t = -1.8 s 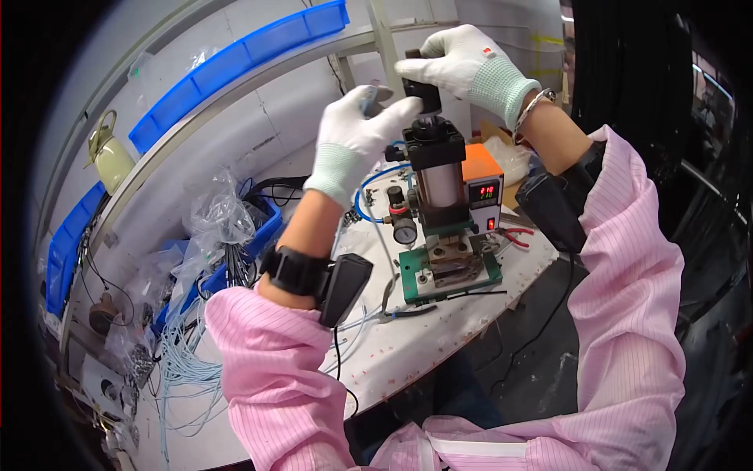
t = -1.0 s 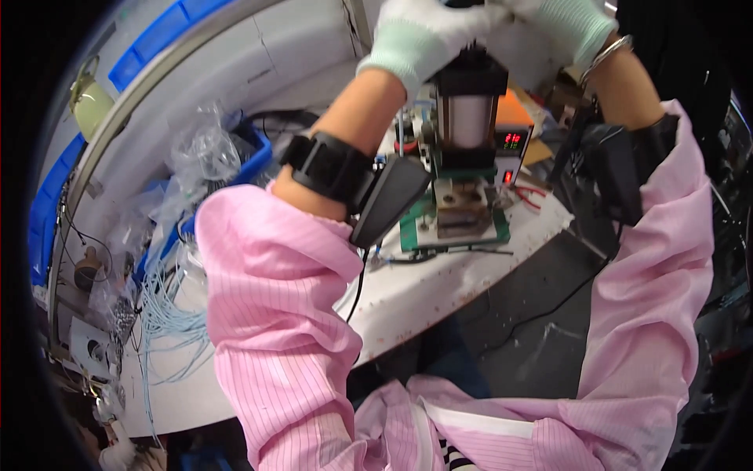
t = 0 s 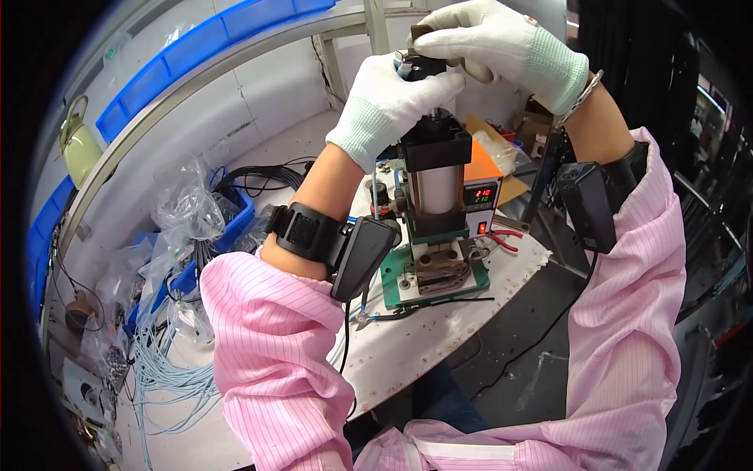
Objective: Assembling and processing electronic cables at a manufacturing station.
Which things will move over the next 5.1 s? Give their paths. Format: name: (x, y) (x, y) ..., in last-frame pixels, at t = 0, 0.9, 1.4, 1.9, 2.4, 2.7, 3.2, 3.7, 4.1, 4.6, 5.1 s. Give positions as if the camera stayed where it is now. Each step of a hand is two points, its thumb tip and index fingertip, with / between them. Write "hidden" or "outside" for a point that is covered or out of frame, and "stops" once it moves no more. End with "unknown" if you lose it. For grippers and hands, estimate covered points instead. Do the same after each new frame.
light blue USB cable: (342, 341) (342, 341) (341, 346) (341, 355) (310, 373) (382, 369) (434, 386) (443, 389) (452, 380) (437, 346) (438, 346)
left hand: (459, 82)/(446, 82) (458, 84)/(443, 87) (462, 84)/(447, 87) (435, 71)/(403, 69) (125, 344)/(192, 359) (322, 414)/(362, 394) (356, 337)/(387, 337) (392, 328)/(400, 334) (390, 321)/(399, 328) (370, 314)/(385, 317) unknown
right hand: (440, 60)/(435, 47) (418, 49)/(419, 52) (417, 48)/(422, 51) (419, 42)/(434, 53) (357, 316)/(347, 298) (362, 411)/(346, 397) (433, 327)/(431, 329) (413, 350)/(417, 355) (409, 345)/(413, 357) (425, 308)/(430, 321) (434, 295)/(434, 308)

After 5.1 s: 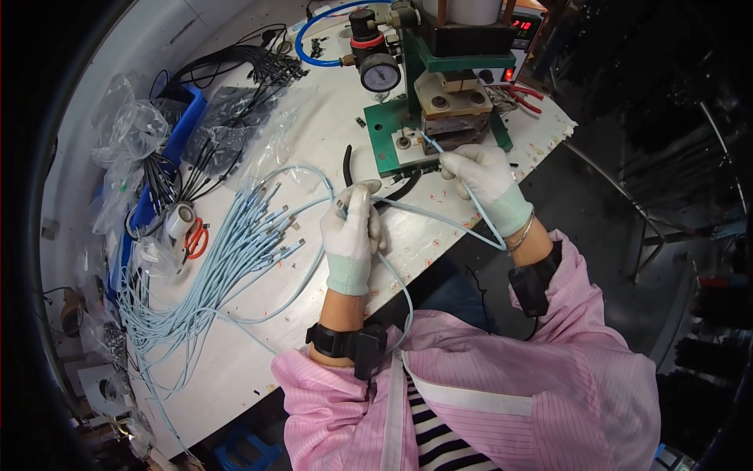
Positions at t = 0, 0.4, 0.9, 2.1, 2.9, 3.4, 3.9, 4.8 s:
light blue USB cable: (453, 224) (451, 221) (450, 223) (438, 243) (438, 240) (437, 239) (422, 243) (420, 242)
right hand: (446, 156)/(446, 173) (437, 161)/(437, 180) (445, 154)/(437, 174) (418, 326)/(426, 336) (408, 316)/(413, 325) (407, 320)/(415, 328) (408, 339)/(405, 331) (408, 341)/(407, 328)

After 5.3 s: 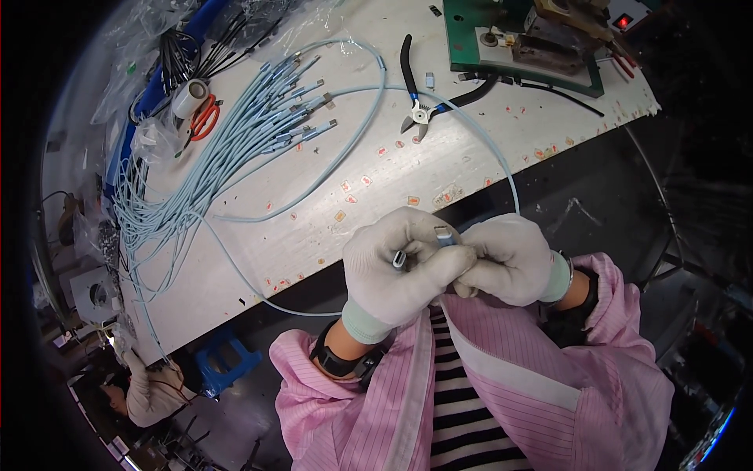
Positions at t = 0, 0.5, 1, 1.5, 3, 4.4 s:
light blue USB cable: (494, 151) (493, 146) (487, 138) (519, 186) (502, 207) (478, 287)
left hand: (457, 259)/(446, 242) (476, 227)/(454, 237) (465, 166)/(454, 174) (396, 140)/(406, 143) (451, 194)/(442, 177) (428, 168)/(459, 171)
right hand: (456, 277)/(465, 276) (474, 257)/(467, 272) (502, 195)/(504, 203) (549, 75)/(544, 91) (543, 71)/(531, 89) (470, 218)/(451, 255)

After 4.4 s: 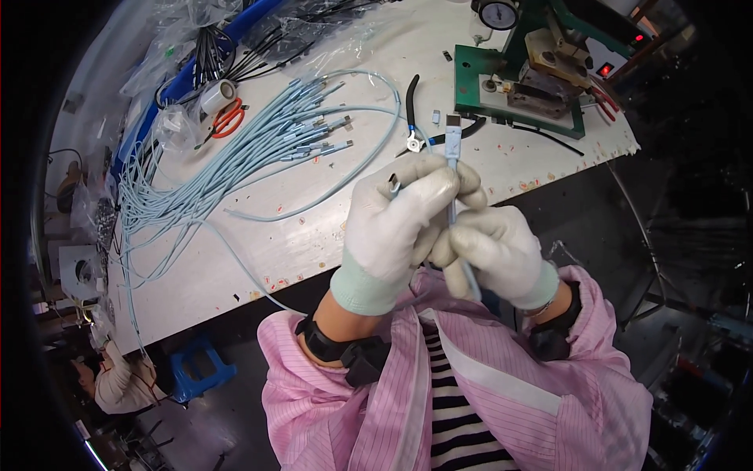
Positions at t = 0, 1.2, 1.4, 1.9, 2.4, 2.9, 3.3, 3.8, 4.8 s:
light blue USB cable: (468, 277) (441, 164) (430, 176) (353, 293) (211, 254) (267, 324) (232, 280) (365, 205) (381, 207)
black and blue handled cutters: (415, 141) (415, 141) (415, 141) (406, 163) (275, 186) (349, 197) (405, 271) (540, 194) (441, 178)
left hand: (437, 175)/(458, 182) (478, 228)/(476, 232) (419, 234)/(431, 268) (136, 291)/(158, 312) (186, 324)/(236, 338) (130, 278)/(133, 267) (97, 257)/(97, 244) (384, 258)/(402, 273) (385, 276)/(397, 280)
right hand: (463, 222)/(446, 254) (514, 178)/(492, 183) (466, 179)/(460, 176) (444, 158)/(444, 147) (314, 193)/(304, 177) (395, 206)/(379, 189) (436, 273)/(422, 242) (580, 262)/(544, 227) (478, 187)/(470, 184)

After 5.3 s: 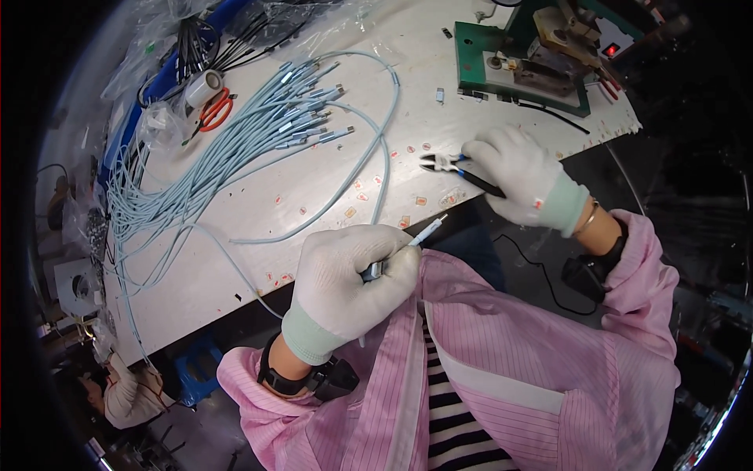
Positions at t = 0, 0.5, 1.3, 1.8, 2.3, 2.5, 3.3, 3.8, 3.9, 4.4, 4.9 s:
light blue USB cable: (384, 188) (383, 199) (386, 199) (389, 197) (399, 194) (404, 195) (407, 196) (409, 195) (409, 192) (438, 297) (467, 328)
black and blue handled cutters: (446, 164) (488, 247) (493, 254) (496, 257) (497, 243) (491, 233) (496, 228) (496, 226) (498, 222) (598, 106) (597, 95)
left hand: (399, 255)/(409, 257) (419, 275)/(420, 277) (428, 284)/(431, 282) (433, 280)/(434, 283) (428, 253)/(430, 295) (423, 241)/(431, 287) (433, 232)/(434, 280) (435, 232)/(429, 279) (436, 230)/(431, 275) (429, 195)/(453, 218) (483, 172)/(489, 177)
right hand: (492, 190)/(475, 147) (532, 224)/(523, 194) (532, 233)/(523, 202) (544, 239)/(529, 214) (544, 224)/(529, 196) (540, 215)/(526, 190) (540, 203)/(527, 176) (548, 203)/(531, 176) (550, 202)/(531, 176) (609, 124)/(620, 110) (479, 228)/(466, 234)

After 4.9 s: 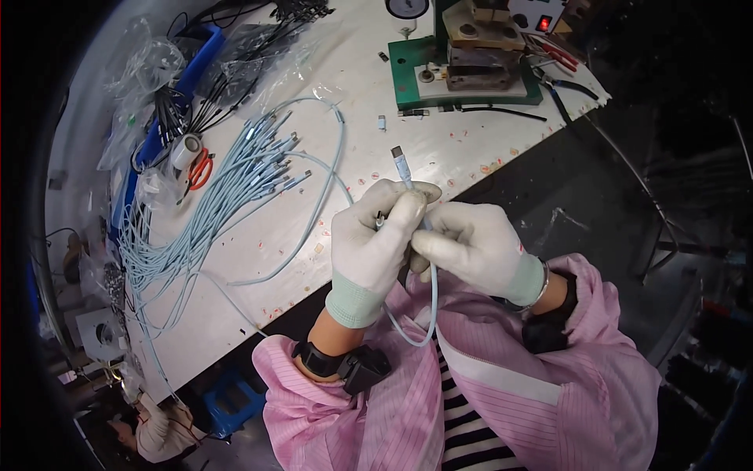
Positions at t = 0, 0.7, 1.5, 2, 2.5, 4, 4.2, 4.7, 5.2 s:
light blue USB cable: (421, 343) (423, 349) (436, 326) (460, 258) (462, 253) (360, 207) (360, 205) (357, 212) (354, 213)
left hand: (411, 195)/(427, 196) (418, 218)/(418, 224) (404, 196)/(419, 199) (343, 191)/(352, 173) (346, 199)/(349, 180) (417, 256)/(420, 244) stops
right hand: (424, 247)/(416, 253) (419, 246)/(414, 259) (421, 224)/(423, 249) (484, 97)/(478, 123) (473, 90)/(466, 114) (429, 257)/(430, 274) (431, 250)/(433, 269) (425, 249)/(431, 263) (425, 250)/(431, 260)

